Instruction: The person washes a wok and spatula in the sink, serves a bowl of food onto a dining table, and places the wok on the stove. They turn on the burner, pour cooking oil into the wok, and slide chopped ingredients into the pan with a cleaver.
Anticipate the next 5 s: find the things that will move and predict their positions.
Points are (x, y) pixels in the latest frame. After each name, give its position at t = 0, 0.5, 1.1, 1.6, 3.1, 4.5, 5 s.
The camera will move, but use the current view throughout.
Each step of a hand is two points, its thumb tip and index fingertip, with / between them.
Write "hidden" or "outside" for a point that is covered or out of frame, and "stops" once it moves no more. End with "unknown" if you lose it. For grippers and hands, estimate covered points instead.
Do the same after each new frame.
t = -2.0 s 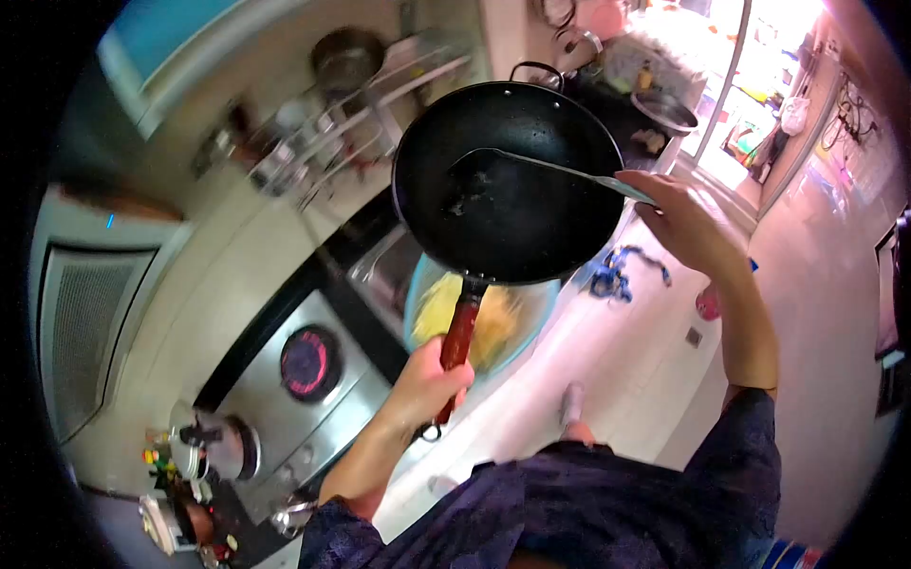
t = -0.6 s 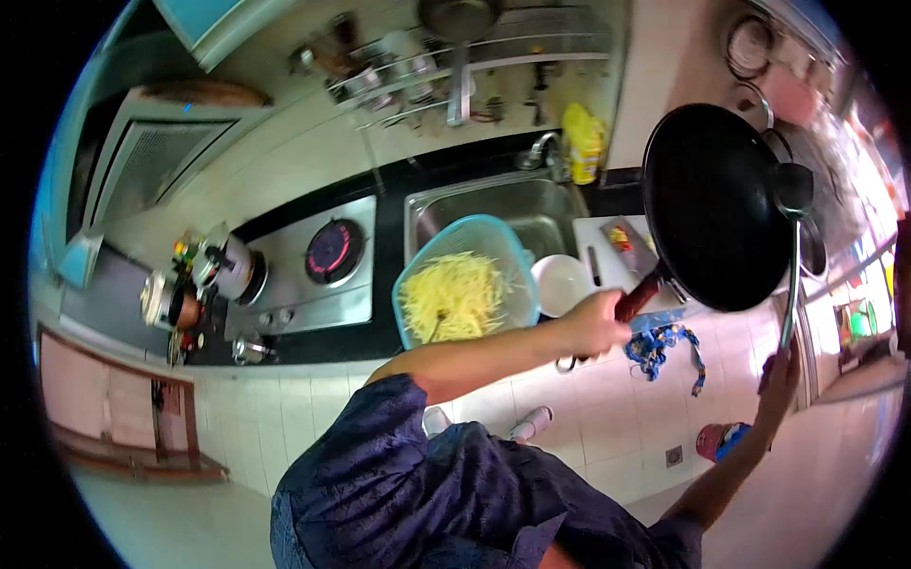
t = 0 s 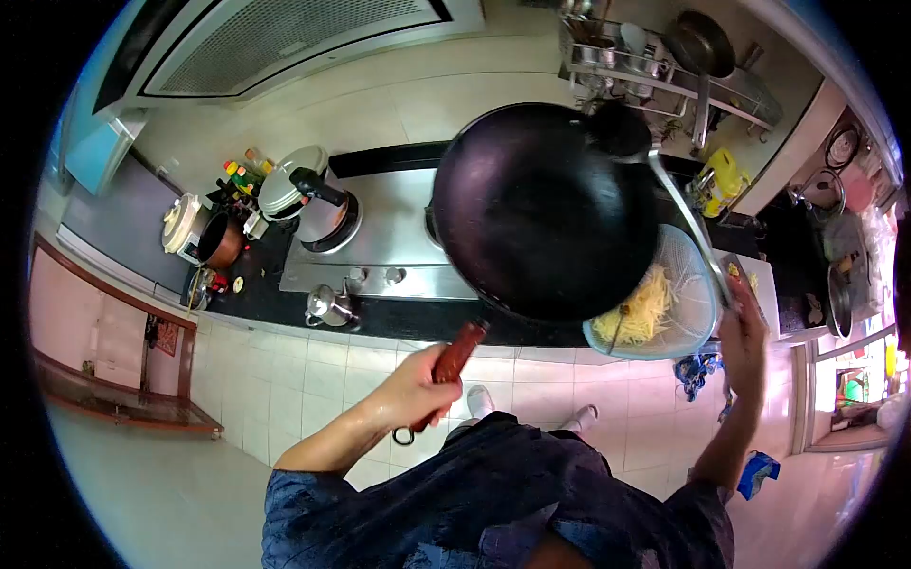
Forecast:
black wok with red handle: (545, 213) (459, 194) stops
metal spatula: (676, 196) (505, 201) (496, 197) (483, 211) (479, 223) (506, 210) (506, 212)
small steel oil pot with spout: (329, 306) (329, 306) (329, 306) (329, 306) (334, 305) (361, 261) (363, 254)
left hand: (461, 392)/(458, 374) (429, 294)/(426, 290) (430, 291)/(427, 288) (427, 296)/(426, 296) (325, 325)/(328, 333) (333, 278)/(334, 291) (333, 269)/(336, 275)
right hand: (727, 313)/(731, 282) (556, 254)/(550, 225) (544, 244)/(538, 215) (528, 256)/(526, 228) (496, 340)/(495, 329) (538, 250)/(549, 238) (539, 248)/(548, 239)

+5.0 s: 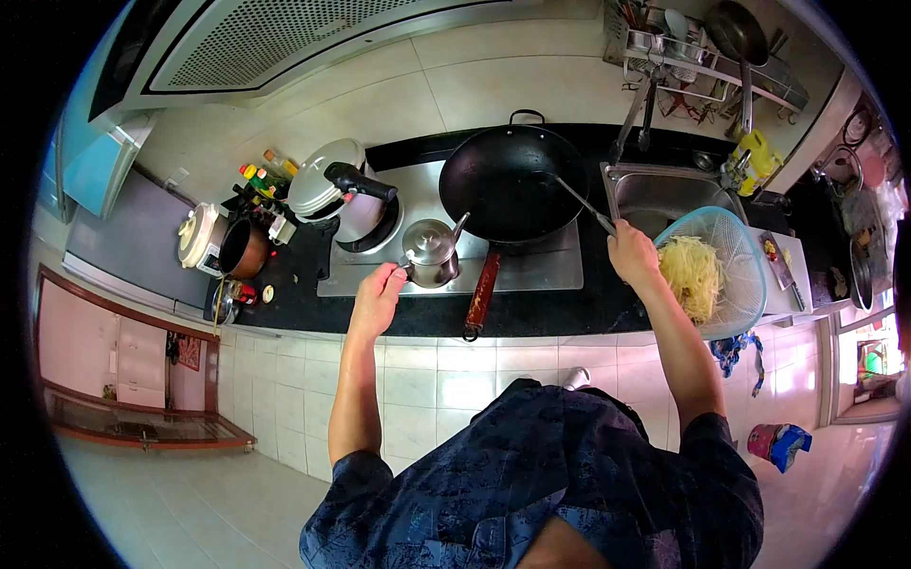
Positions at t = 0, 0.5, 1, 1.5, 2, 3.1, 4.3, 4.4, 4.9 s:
metal spatula: (581, 201) (573, 208) (578, 215) (593, 220) (604, 229) (601, 236) stops
small steel oil pot with spout: (430, 252) (430, 252) (433, 246) (436, 234) (447, 204) (423, 246) (458, 171) (452, 173) (486, 177)
left hand: (403, 270)/(404, 277) (402, 270)/(404, 276) (403, 261)/(403, 268) (406, 243)/(402, 251) (417, 206)/(411, 215) (390, 259)/(393, 272) (450, 156)/(440, 162) (442, 156)/(432, 163) (473, 159)/(461, 164)
right hand: (613, 236)/(619, 226) (611, 245)/(615, 231) (615, 252)/(623, 243) (632, 259)/(640, 248) (641, 268)/(650, 261) (635, 282)/(645, 268) stops

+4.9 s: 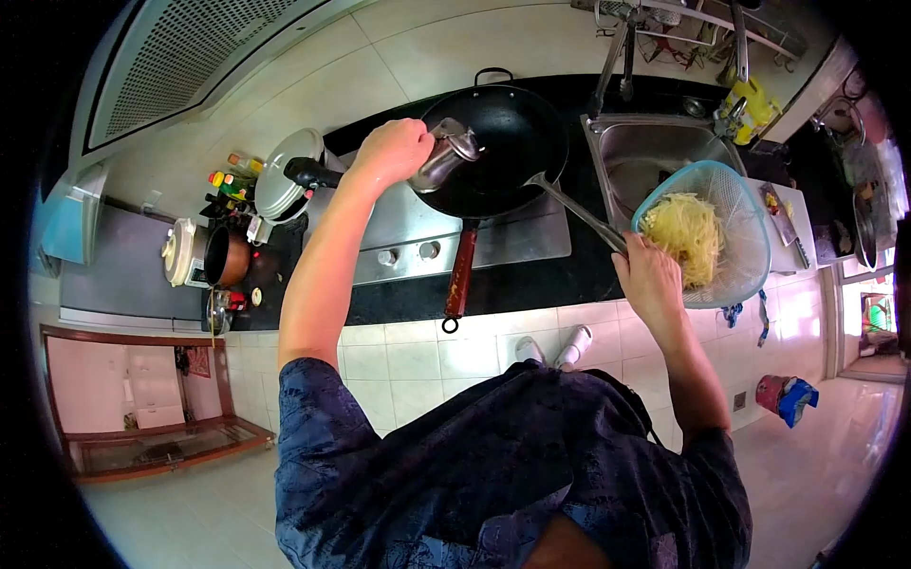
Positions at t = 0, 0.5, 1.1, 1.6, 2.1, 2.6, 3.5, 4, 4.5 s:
metal spatula: (576, 209) (576, 206) (594, 195) (592, 173) (599, 160) (600, 157) (591, 118) (557, 156) (525, 152)
small steel oil pot with spout: (444, 155) (427, 152) (474, 133) (408, 154) (446, 164) (460, 154) (416, 155) (444, 160) (448, 168)
left hand: (427, 137)/(416, 144) (411, 136)/(404, 145) (459, 116)/(450, 126) (391, 139)/(381, 149) (428, 148)/(414, 155) (443, 139)/(427, 147) (399, 147)/(383, 157) (415, 161)/(407, 170) (430, 181)/(422, 193)
right hand: (621, 256)/(631, 237) (622, 253)/(631, 234) (642, 249)/(652, 228) (643, 240)/(652, 218) (647, 227)/(656, 207) (650, 224)/(659, 204) (645, 200)/(649, 190) (620, 199)/(618, 200) (576, 187)/(575, 195)

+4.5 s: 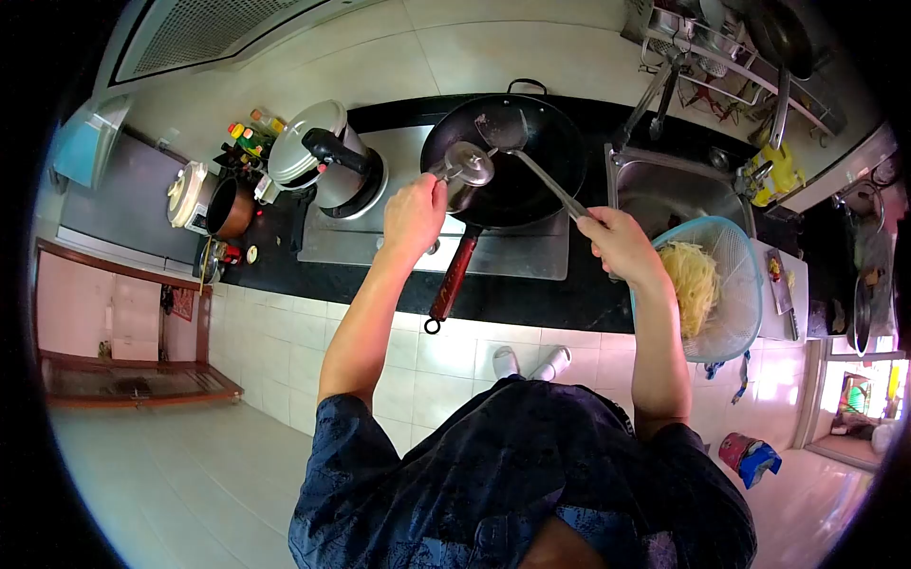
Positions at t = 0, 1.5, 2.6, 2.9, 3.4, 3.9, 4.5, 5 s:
small steel oil pot with spout: (463, 174) (247, 316) (215, 258) (218, 251) (239, 231) (283, 169) stops
small red spout cap: (268, 227) (268, 227) (227, 223) (228, 218) (235, 204) (279, 146) stops
left hand: (442, 183)/(432, 193) (243, 336)/(249, 341) (209, 277)/(214, 281) (211, 270)/(215, 273) (231, 249)/(239, 254) (274, 182)/(281, 186) (259, 208)/(263, 203) (246, 283)/(248, 297)
right hand: (583, 220)/(581, 226) (256, 263)/(260, 260) (225, 221)/(227, 216) (226, 217)/(228, 214) (244, 241)/(250, 230) (300, 303)/(310, 301) (286, 306)/(296, 307) (316, 320)/(318, 319)

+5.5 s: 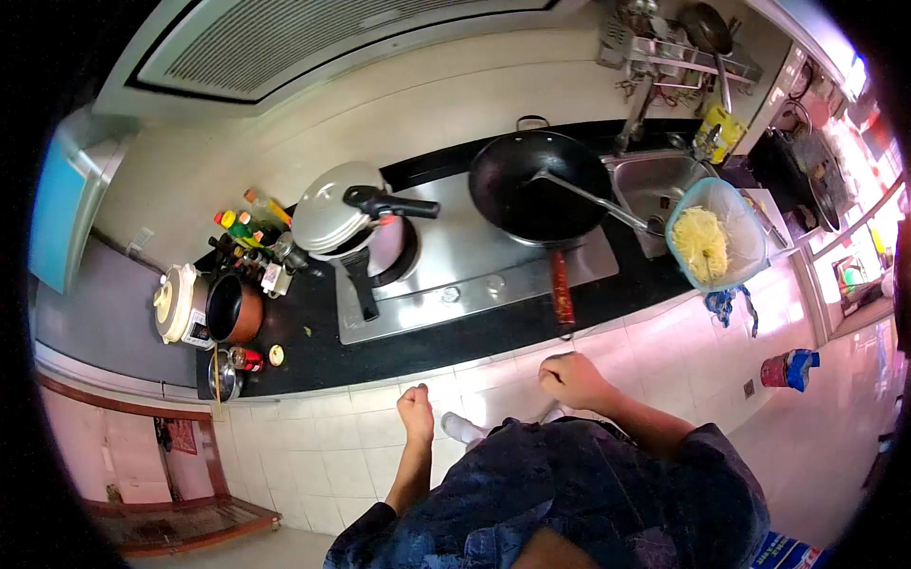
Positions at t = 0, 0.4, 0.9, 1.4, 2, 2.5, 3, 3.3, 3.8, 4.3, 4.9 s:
metal spatula: (588, 196) (588, 196) (575, 190) (608, 189) (607, 215) (571, 183) (596, 213) (542, 199) (600, 197) (569, 207) (577, 209)
left hand: (422, 384)/(426, 404) (508, 330)/(511, 350) (567, 270)/(564, 278) (566, 285)/(557, 281) (561, 296)/(554, 289) (554, 290)/(546, 287) (552, 291)/(543, 287) (558, 291)/(549, 287) (558, 289)/(549, 285) (550, 285)/(542, 285) (503, 286)/(497, 284)
right hand: (543, 378)/(543, 380) (642, 277)/(644, 270) (618, 219)/(622, 197) (648, 216)/(654, 209) (654, 234)/(657, 218) (610, 211)/(611, 202) (636, 202)/(644, 207) (577, 202)/(596, 207) (635, 200)/(646, 200) (608, 216)/(619, 215) (619, 220)/(627, 219)

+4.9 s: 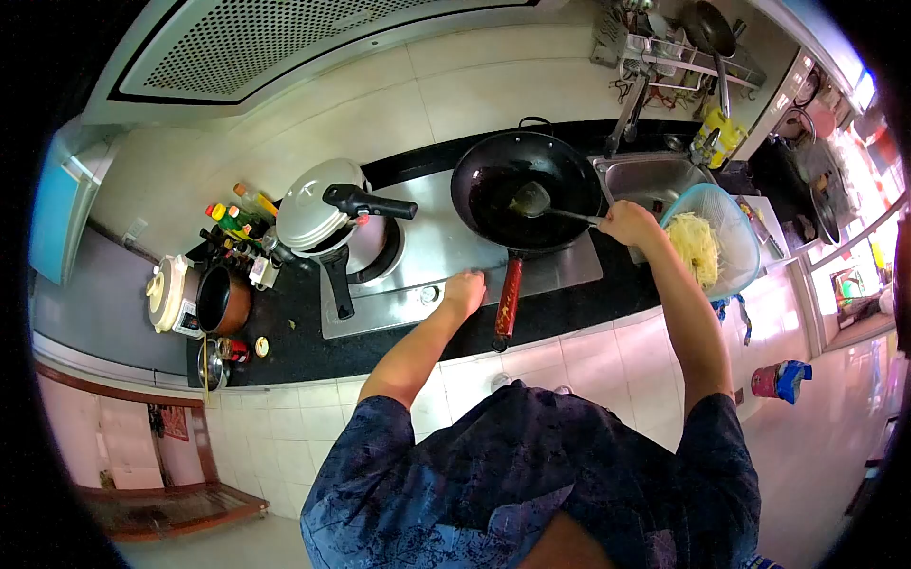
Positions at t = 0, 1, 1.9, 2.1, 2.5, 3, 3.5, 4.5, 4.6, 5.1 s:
metal spatula: (561, 212) (574, 212) (536, 187) (524, 188) (570, 222) (568, 177) (575, 205) (575, 213) stops
left hand: (483, 287)/(477, 285) (509, 279)/(514, 299) (512, 296)/(504, 292) (516, 296)/(510, 292) (520, 293)/(514, 289) (523, 278)/(519, 274) (520, 287)/(516, 282) (513, 278)/(511, 274) stops
right hand: (602, 226)/(612, 225) (614, 222)/(623, 218) (566, 193)/(580, 187) (563, 196)/(575, 189) (617, 215)/(629, 215) (600, 199)/(598, 195) (599, 245)/(600, 237) (478, 265)/(478, 275) stops

